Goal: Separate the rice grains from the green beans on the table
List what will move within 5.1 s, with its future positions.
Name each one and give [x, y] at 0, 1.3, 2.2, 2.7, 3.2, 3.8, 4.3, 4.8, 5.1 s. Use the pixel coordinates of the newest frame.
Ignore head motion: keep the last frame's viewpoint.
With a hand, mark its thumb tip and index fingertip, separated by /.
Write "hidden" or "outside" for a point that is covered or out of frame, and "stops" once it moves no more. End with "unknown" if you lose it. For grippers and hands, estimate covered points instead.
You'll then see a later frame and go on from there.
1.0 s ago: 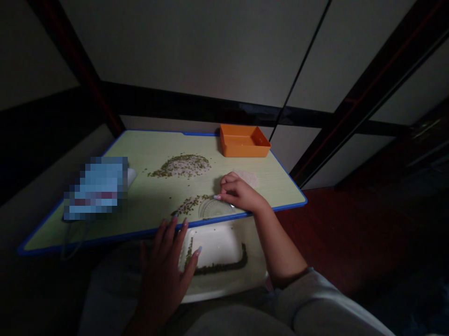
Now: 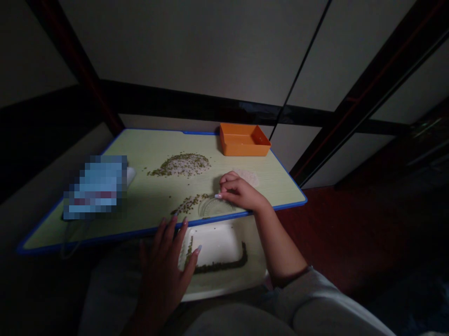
clear plastic protractor: [216, 205] [218, 198] [224, 190] [222, 191] stops
right hand: [215, 198]/[225, 201] [218, 190]/[228, 194] [227, 180]/[229, 184] stops

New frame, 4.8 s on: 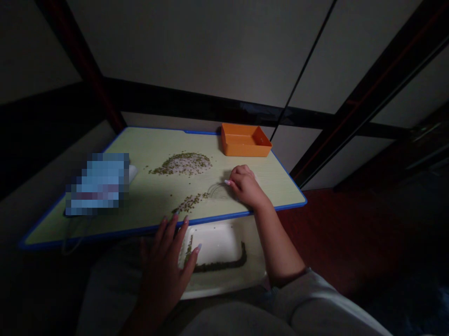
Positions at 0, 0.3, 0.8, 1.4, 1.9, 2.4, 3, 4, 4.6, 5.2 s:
clear plastic protractor: [222, 190] [221, 190] [221, 191] [218, 191] [217, 195] [218, 194] [211, 203] [211, 204] [214, 202] [219, 199]
right hand: [226, 182]/[228, 187] [226, 182]/[228, 186] [225, 182]/[227, 187] [222, 183]/[225, 187] [220, 187]/[225, 191] [223, 185]/[230, 193] [214, 199]/[218, 203] [214, 200]/[219, 204] [217, 197]/[223, 199] [225, 193]/[229, 197]

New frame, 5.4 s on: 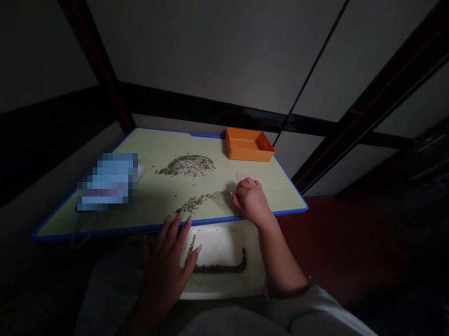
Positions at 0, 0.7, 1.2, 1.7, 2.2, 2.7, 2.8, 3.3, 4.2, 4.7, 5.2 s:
clear plastic protractor: [225, 200] [233, 193] [240, 186] [238, 188] [245, 184] [233, 185] [231, 185] [230, 188] [193, 212] [181, 213] [193, 204]
left hand: [192, 247]/[191, 222] [192, 247]/[191, 222] [193, 247]/[191, 222] [193, 247]/[191, 222] [193, 247]/[191, 222] [193, 247]/[191, 222] [193, 247]/[191, 222] [193, 246]/[191, 222] [191, 245]/[169, 220] [191, 245]/[169, 221] unknown
right hand: [232, 194]/[235, 198] [240, 188]/[242, 191] [248, 182]/[248, 188] [246, 182]/[247, 187] [254, 178]/[254, 182] [242, 180]/[244, 185] [240, 181]/[241, 187] [236, 183]/[238, 188] [193, 225]/[201, 224] [182, 228]/[196, 225] [198, 213]/[205, 213]

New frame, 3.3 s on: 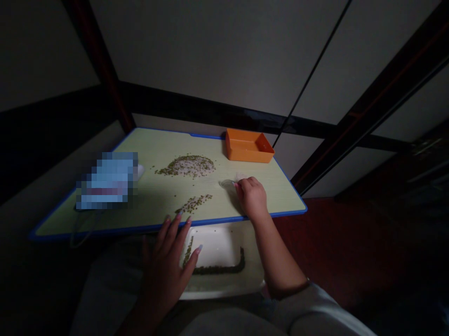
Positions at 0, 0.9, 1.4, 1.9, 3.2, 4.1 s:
clear plastic protractor: [230, 189] [193, 213] [181, 213] [193, 205] [223, 189] [210, 197]
left hand: [193, 247]/[190, 222] [191, 245]/[169, 221] [191, 246]/[168, 221] unknown
right hand: [235, 184]/[238, 189] [192, 226]/[201, 225] [181, 228]/[195, 226] [198, 214]/[204, 214] [226, 187]/[227, 188] [217, 195]/[217, 196]

